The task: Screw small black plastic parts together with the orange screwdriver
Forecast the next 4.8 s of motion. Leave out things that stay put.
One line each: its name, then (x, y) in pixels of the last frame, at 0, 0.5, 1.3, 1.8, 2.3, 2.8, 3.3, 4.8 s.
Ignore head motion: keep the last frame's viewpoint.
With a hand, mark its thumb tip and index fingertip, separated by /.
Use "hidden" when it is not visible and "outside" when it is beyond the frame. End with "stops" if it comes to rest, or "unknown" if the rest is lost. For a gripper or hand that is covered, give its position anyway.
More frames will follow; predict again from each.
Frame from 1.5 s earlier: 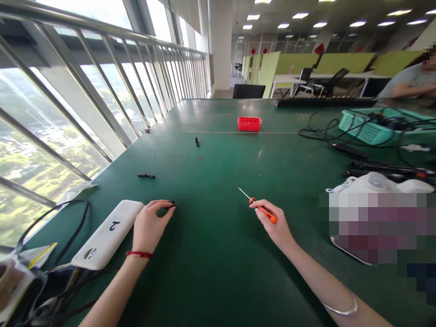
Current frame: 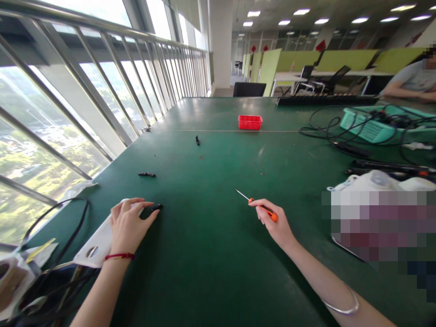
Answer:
orange screwdriver: (259, 206) (275, 178) (275, 199) (259, 187) stops
small black plastic part: (156, 208) (239, 207) stops
left hand: (156, 209)/(152, 206) (237, 212)/(239, 210) (242, 207)/(243, 207) (242, 209)/(243, 207) (243, 209)/(243, 207) (242, 209)/(243, 207) stops
right hand: (257, 208)/(250, 210) (279, 180)/(282, 178) (277, 193)/(279, 199) (256, 180)/(259, 177) (264, 172)/(265, 185) (267, 182)/(264, 181) (266, 175)/(269, 188) (264, 186)/(262, 180)

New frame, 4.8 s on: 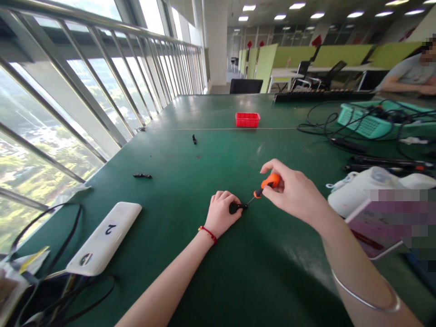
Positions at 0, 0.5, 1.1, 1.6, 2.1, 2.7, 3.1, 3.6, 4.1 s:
right hand: (264, 187)/(262, 180) (262, 179)/(265, 190) (260, 181)/(263, 187) (264, 180)/(262, 179) (260, 180)/(265, 186) (262, 181)/(265, 181) (263, 177)/(267, 187) (263, 182)/(262, 178) (261, 179)/(262, 189)

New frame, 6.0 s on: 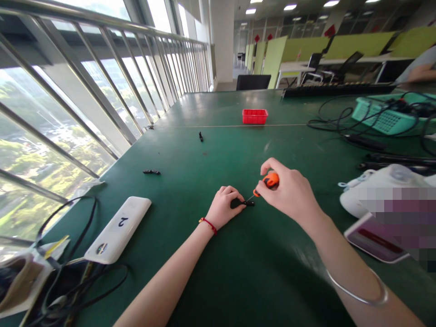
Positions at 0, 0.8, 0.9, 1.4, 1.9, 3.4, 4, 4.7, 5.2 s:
orange screwdriver: (262, 189) (260, 181) (260, 182) (260, 185) (258, 184) (256, 195) stops
right hand: (259, 182)/(263, 179) (253, 180)/(255, 166) (249, 178)/(255, 176) (253, 179)/(255, 175) (248, 184)/(254, 177) (254, 204)/(251, 201) stops

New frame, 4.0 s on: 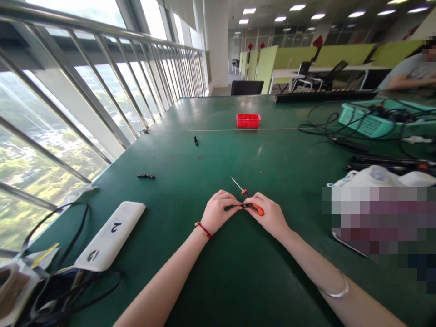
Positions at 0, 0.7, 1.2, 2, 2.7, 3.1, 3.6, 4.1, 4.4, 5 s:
orange screwdriver: (249, 199) (250, 199) (249, 199) (249, 200) (276, 197) (272, 200) (269, 196) (267, 194) (270, 200) (251, 198)
right hand: (247, 207)/(244, 206) (248, 207)/(245, 205) (247, 208)/(244, 206) (247, 208)/(245, 206) (279, 188)/(279, 198) (274, 191)/(275, 202) (269, 191)/(271, 190) (266, 198)/(268, 182) (265, 195)/(263, 198) (246, 208)/(244, 201)

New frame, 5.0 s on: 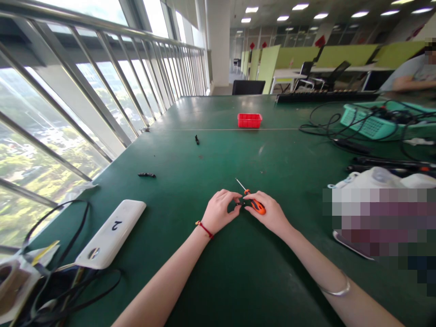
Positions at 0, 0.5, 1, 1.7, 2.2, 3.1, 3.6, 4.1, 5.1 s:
orange screwdriver: (251, 198) (251, 198) (257, 198) (264, 195) (264, 196) (263, 196) (263, 196) (263, 196) (253, 199)
small black plastic part: (241, 203) (242, 204) (243, 205) (181, 193) (168, 196) (169, 196) (171, 197) (179, 199) (225, 209)
left hand: (237, 206)/(242, 200) (238, 207)/(242, 201) (241, 209)/(242, 208) (184, 198)/(183, 198) (166, 197)/(163, 198) (167, 199)/(164, 194) (168, 198)/(170, 199) (179, 201)/(177, 199) (223, 211)/(229, 205)
right hand: (247, 207)/(244, 201) (247, 207)/(244, 205) (252, 205)/(251, 202) (261, 200)/(257, 200) (260, 200)/(257, 200) (259, 201)/(256, 201) (259, 201)/(256, 201) (260, 201)/(256, 201) (250, 208)/(245, 205)

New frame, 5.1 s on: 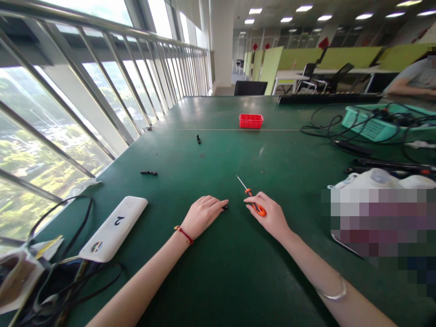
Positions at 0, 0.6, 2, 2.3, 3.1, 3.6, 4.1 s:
small black plastic part: (225, 207) (240, 206) stops
left hand: (223, 209)/(229, 204) (239, 210)/(241, 206) (238, 211)/(240, 210) (238, 210)/(240, 212) (237, 211)/(239, 208) stops

